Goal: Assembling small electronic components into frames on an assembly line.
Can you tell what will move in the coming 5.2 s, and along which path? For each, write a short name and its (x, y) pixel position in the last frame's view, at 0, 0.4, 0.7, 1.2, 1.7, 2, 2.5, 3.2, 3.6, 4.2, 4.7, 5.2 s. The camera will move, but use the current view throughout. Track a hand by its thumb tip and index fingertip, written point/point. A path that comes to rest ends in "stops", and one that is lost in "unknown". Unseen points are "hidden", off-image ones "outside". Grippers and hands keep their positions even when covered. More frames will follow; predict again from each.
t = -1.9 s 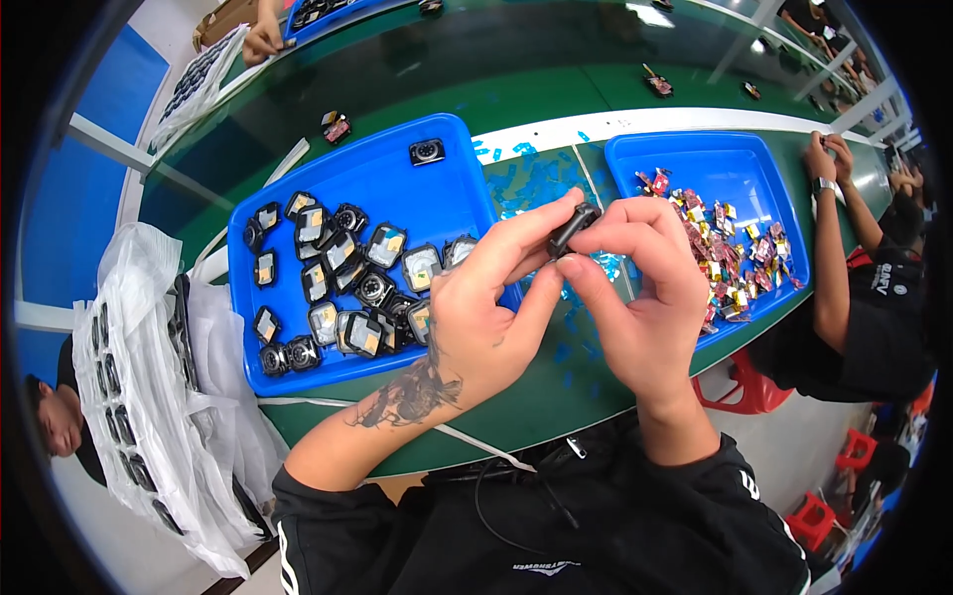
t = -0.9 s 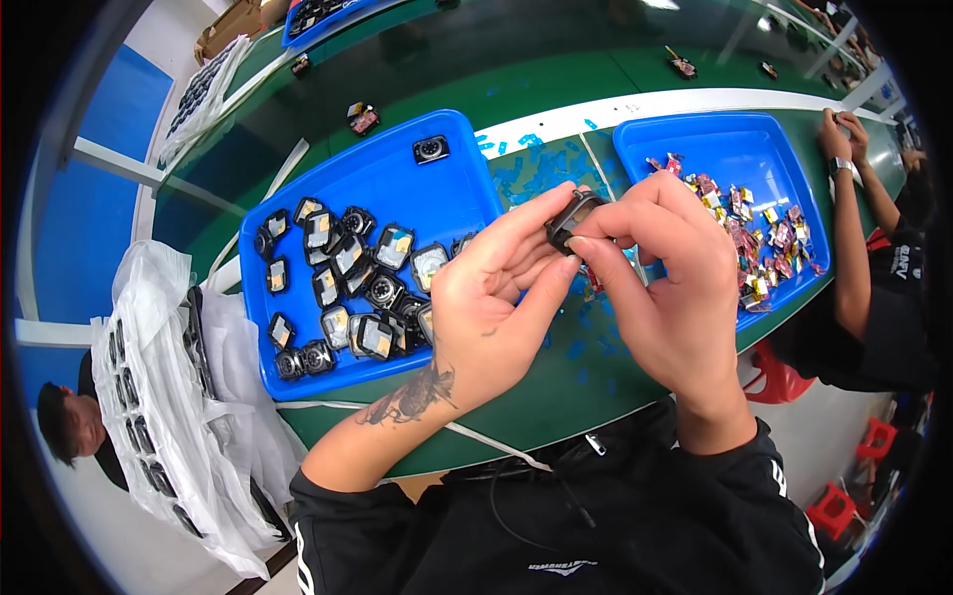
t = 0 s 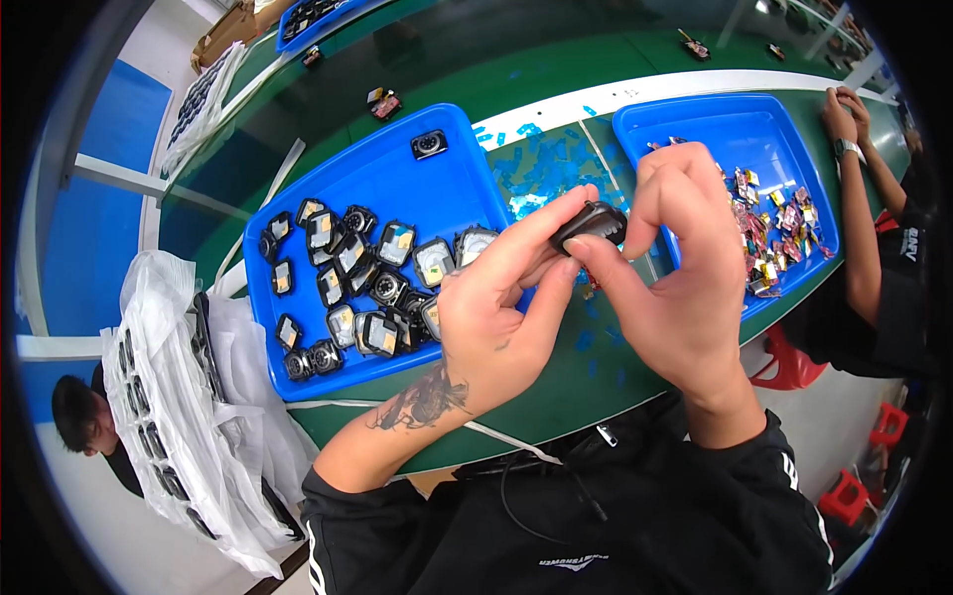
black plastic camera frame: (591, 226) (527, 188) (545, 226) (544, 244) (561, 232) (564, 229) (530, 245) (519, 41) stops
red circuit board with battery: (590, 283) (556, 243) (575, 272) (580, 276) (568, 264) (573, 255) (524, 262) (524, 50) stops
black plastic camera frame: hidden hidden hidden hidden hidden hidden hidden hidden (493, 185) (531, 183) (568, 208) (552, 209)
red circuit board with battery: hidden hidden hidden hidden hidden hidden hidden hidden hidden (674, 181) (616, 252) (609, 248)
left hand: (569, 265)/(573, 187) (548, 230)/(501, 133) (565, 264)/(601, 222) (572, 271)/(583, 249) (575, 282)/(596, 212) (580, 274)/(596, 213) (563, 258)/(571, 186) (421, 233)/(409, 212) (495, 194)/(494, 151) (551, 214)/(569, 215) (598, 272)/(603, 251) (585, 255)/(586, 250)
right hand: (599, 240)/(632, 230) (603, 267)/(611, 211) (624, 265)/(630, 247) (633, 259)/(641, 248) (617, 252)/(630, 197) (613, 253)/(629, 193) (584, 249)/(587, 187) (583, 45)/(593, 27) (695, 159)/(683, 140) (693, 166)/(685, 158) (625, 240)/(637, 226) (623, 224)/(630, 214)

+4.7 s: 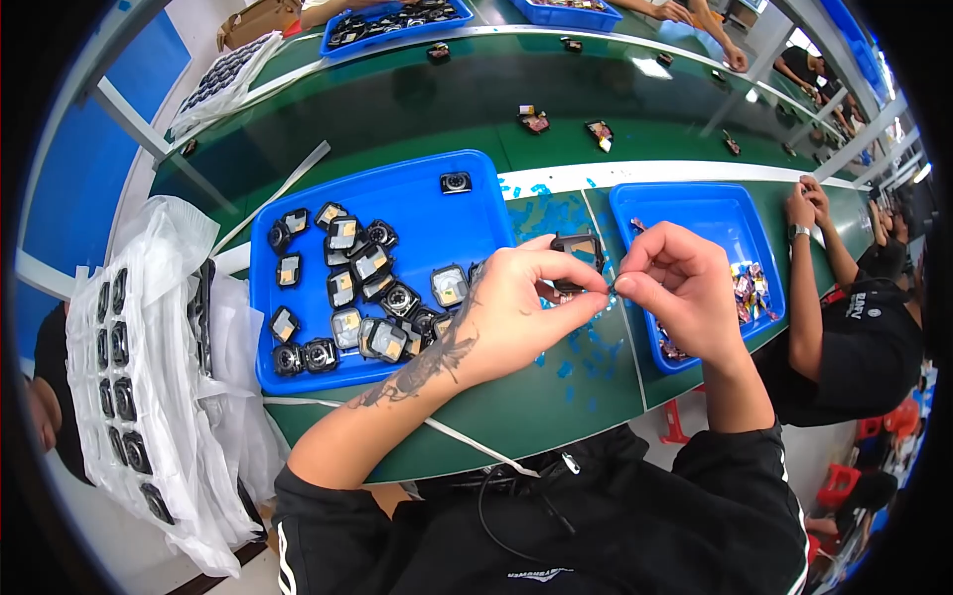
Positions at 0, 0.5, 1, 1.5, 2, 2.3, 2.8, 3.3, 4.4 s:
black plastic camera frame: (578, 253) (566, 251) (567, 261) (565, 265) (589, 281) (567, 251) (597, 256) (599, 269) (601, 266)
red circuit board with battery: (610, 290) (604, 287) (597, 295) (597, 280) (598, 309) (599, 293) (594, 307) (591, 310) (624, 312)
left hand: (595, 304)/(599, 290) (588, 289)/(587, 287) (581, 303)/(578, 293) (592, 302)/(590, 298) (588, 291)/(604, 274) (567, 266)/(573, 222) unknown
right hand: (619, 281)/(629, 272) (617, 270)/(623, 263) (613, 296)/(615, 287) (621, 308)/(627, 299) (625, 302)/(622, 286) (615, 285)/(612, 269) (603, 281)/(603, 268) (602, 277)/(626, 272) (641, 303)/(632, 288)

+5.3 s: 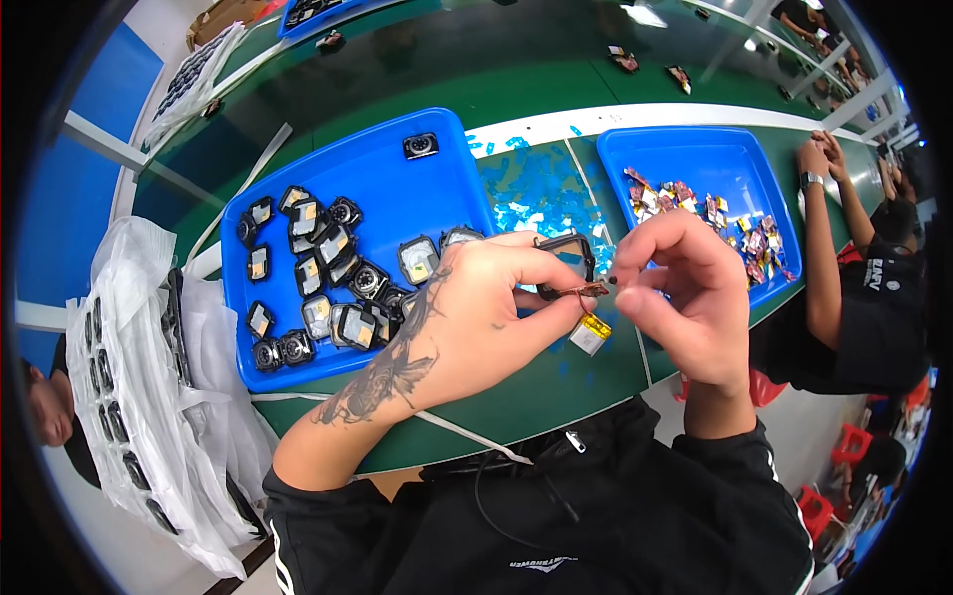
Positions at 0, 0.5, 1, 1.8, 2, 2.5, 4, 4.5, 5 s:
black plastic camera frame: (564, 259) (574, 245) (555, 227) (537, 70) stops
red circuit board with battery: (590, 295) (586, 260) (564, 256) (532, 78) stops
black plastic camera frame: hidden hidden hidden (418, 216) (429, 179) (464, 185) (540, 220) (540, 228) (528, 223)
left hand: (568, 307)/(577, 289) (575, 279)/(597, 212) (556, 257)/(532, 165) (407, 221)/(415, 181) (430, 171)/(429, 159) (475, 185)/(474, 131) (565, 276)/(567, 257) stops
right hand: (619, 284)/(628, 262) (602, 258)/(629, 229) (581, 245)/(586, 192) (595, 78)/(596, 72) (647, 151)/(650, 146) (670, 179)/(664, 159) (586, 230)/(585, 251) (587, 237)/(590, 256) (590, 242)/(580, 225)

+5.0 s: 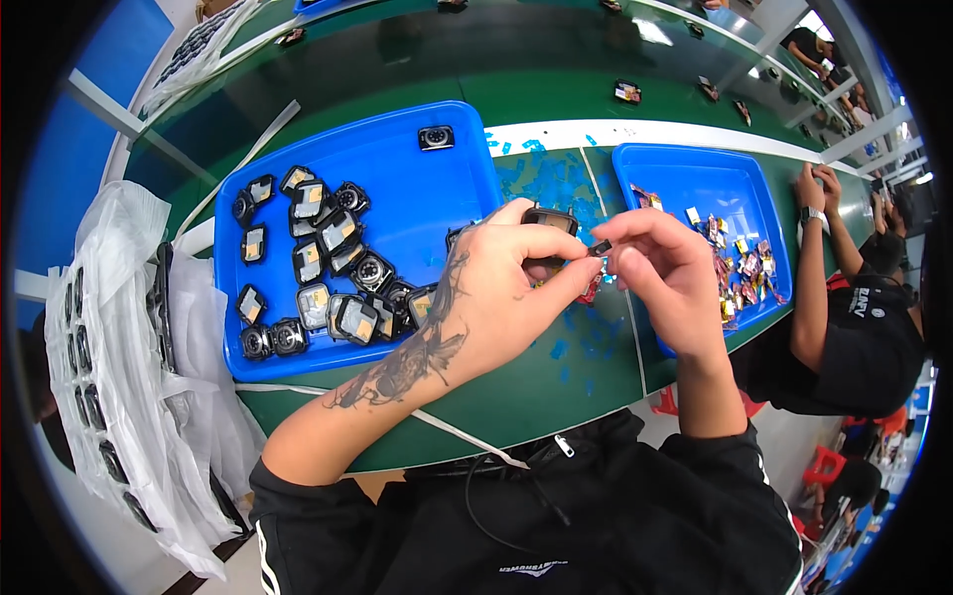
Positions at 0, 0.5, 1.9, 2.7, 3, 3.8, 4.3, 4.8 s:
black plastic camera frame: (549, 226) (569, 209) (571, 193) (565, 229) (578, 243) (581, 225) (559, 119) (590, 98)
red circuit board with battery: (591, 283) (600, 269) (600, 235) (600, 264) (608, 272) (594, 247) (555, 135) (586, 100)
left hand: (583, 275)/(578, 267) (566, 242)/(573, 175) (553, 239)/(596, 205) (579, 271)/(581, 256) (587, 288)/(593, 267) (579, 260)/(584, 194) (479, 182)/(487, 125) (420, 185)/(432, 151)
right hand: (608, 250)/(599, 233) (592, 240)/(586, 214) (618, 246)/(621, 230) (635, 250)/(645, 219) (622, 276)/(639, 224) (595, 252)/(623, 206) (581, 137)/(580, 99) (570, 203)/(564, 185)

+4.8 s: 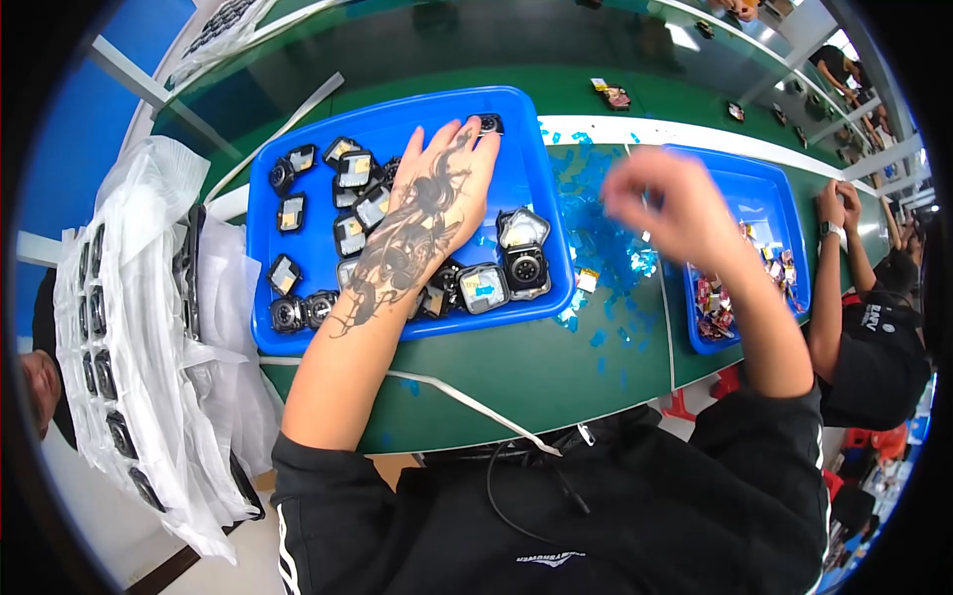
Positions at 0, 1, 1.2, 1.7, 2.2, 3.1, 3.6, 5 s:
red circuit board with battery: (585, 280) (664, 269) (658, 256) (612, 268) (641, 265) (651, 273) stops
left hand: (472, 167)/(486, 135) (640, 272)/(657, 222) (635, 272)/(641, 227) (638, 268)/(637, 253) (641, 249)/(644, 241) (645, 274)/(646, 266) (643, 276)/(640, 266) (647, 282)/(649, 281)
right hand: (619, 198)/(616, 180) (665, 252)/(646, 235) (674, 240)/(664, 223) (660, 253)/(665, 238) (649, 242)/(670, 233) (672, 257)/(680, 244) (663, 272)/(678, 269) (665, 257)/(654, 234)

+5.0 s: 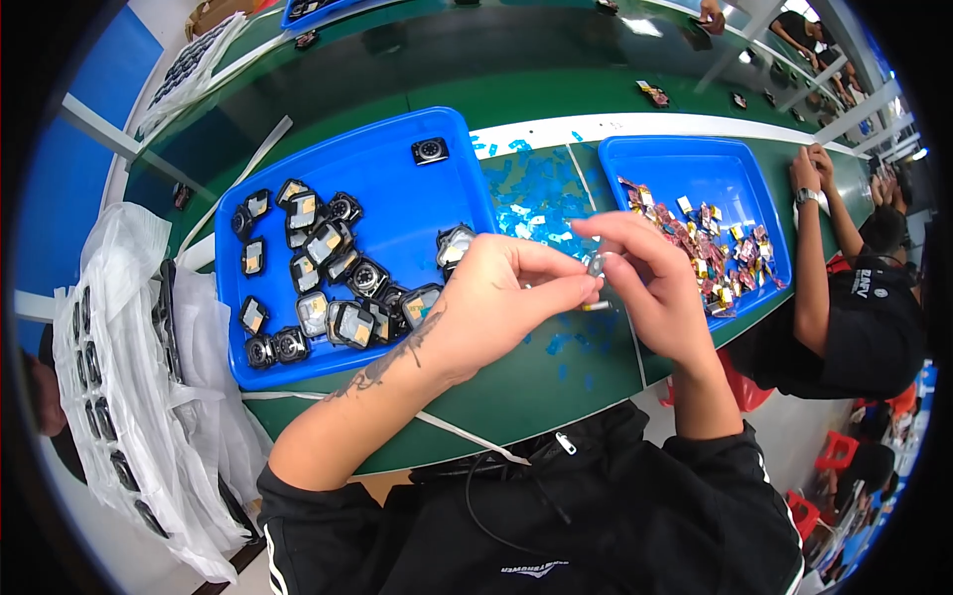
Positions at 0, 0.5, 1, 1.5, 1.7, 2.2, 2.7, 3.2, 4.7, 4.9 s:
red circuit board with battery: (594, 283) (628, 287) (592, 307) (567, 298) (549, 287) (571, 264) (578, 262) (584, 288) (583, 252) hidden
black plastic camera frame: hidden hidden (499, 217) (566, 235) (542, 202) (565, 199) (571, 199) (578, 219) (568, 217) (567, 225)
left hand: (588, 286)/(593, 284) (484, 195)/(458, 187) (495, 218)/(488, 202) (554, 277)/(562, 190) (506, 192)/(539, 179) (547, 224)/(563, 177) (558, 236)/(568, 182) (553, 242)/(568, 193) (548, 248)/(572, 219) (545, 248)/(567, 224)
right hand: (610, 256)/(595, 234) (670, 279)/(669, 264) (603, 297)/(607, 286) (585, 240)/(575, 238) (555, 260)/(551, 251) (567, 239)/(570, 217) (578, 232)/(581, 217) (572, 242)/(608, 238) (578, 259)/(588, 238) (581, 258)/(588, 245)

